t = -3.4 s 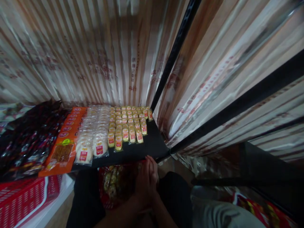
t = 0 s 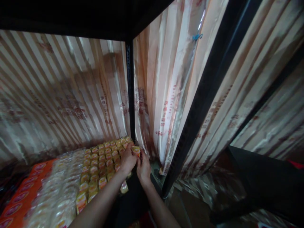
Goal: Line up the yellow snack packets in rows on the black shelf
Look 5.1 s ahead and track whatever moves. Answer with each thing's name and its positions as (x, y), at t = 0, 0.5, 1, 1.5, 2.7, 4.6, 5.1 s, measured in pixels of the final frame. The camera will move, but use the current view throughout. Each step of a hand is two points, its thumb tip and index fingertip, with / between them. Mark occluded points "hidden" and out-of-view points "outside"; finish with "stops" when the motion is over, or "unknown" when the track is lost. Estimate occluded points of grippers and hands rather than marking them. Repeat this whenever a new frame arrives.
yellow snack packet: (136, 151) (131, 150) (129, 150) stops
left hand: (133, 152)/(132, 144) (125, 145)/(126, 147) (123, 145)/(124, 147) (123, 145)/(125, 146) (136, 165)/(141, 163) outside outside
right hand: (139, 158)/(140, 149) (135, 154)/(133, 144) (133, 154)/(131, 147) (133, 154)/(130, 147) (138, 166)/(135, 160) unknown

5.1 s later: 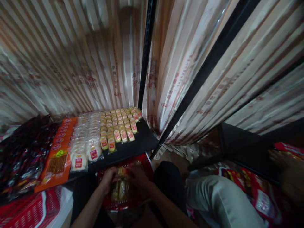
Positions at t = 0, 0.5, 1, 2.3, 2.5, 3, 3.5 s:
yellow snack packet: (123, 172) (132, 161) (141, 138) (142, 116) (142, 115) stops
left hand: (118, 172)/(119, 170) (131, 160)/(130, 160) (141, 137)/(141, 137) (141, 114)/(143, 112) (141, 113)/(141, 111) (138, 112)/(140, 110) (140, 113)/(142, 112)
right hand: (127, 178)/(125, 169) (134, 171)/(134, 164) (143, 144)/(144, 138) (143, 124)/(143, 117) (142, 124)/(142, 116) stops

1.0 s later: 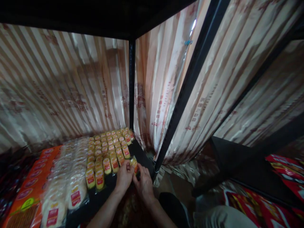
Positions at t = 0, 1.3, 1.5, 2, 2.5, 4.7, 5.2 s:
yellow snack packet: (134, 165) (134, 137) (134, 136) (132, 135) (132, 134) (132, 137) (132, 137)
left hand: (132, 166)/(133, 165) (132, 136)/(134, 134) (131, 135)/(133, 133) (129, 134)/(131, 131) (131, 135)/(133, 133) unknown
right hand: (136, 174)/(137, 165) (135, 147)/(134, 139) (134, 147)/(133, 138) stops

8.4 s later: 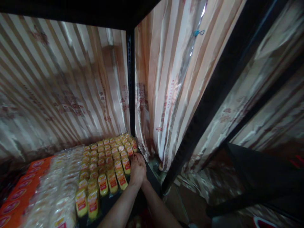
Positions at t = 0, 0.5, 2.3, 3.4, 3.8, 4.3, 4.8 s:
yellow snack packet: hidden hidden outside (141, 184) (141, 164) (138, 151) (135, 148)
left hand: (141, 162)/(145, 152) (142, 190)/(145, 183) outside (140, 194)/(138, 190) (139, 171)/(138, 167) (143, 158)/(143, 155) (139, 157)/(139, 152)
right hand: (137, 162)/(133, 155) (144, 190)/(139, 179) outside (139, 193)/(139, 184) (142, 171)/(144, 160) (140, 159)/(139, 152) (138, 158)/(136, 150)

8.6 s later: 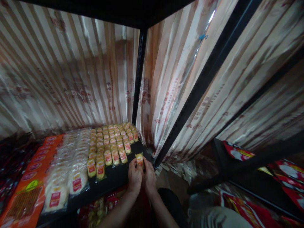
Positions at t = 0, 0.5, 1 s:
yellow snack packet: (139, 160) (138, 148) (134, 140)
left hand: (137, 164)/(137, 160) (137, 150)/(137, 148) (142, 144)/(142, 138)
right hand: (142, 166)/(141, 157) (140, 153)/(139, 146) (136, 145)/(135, 138)

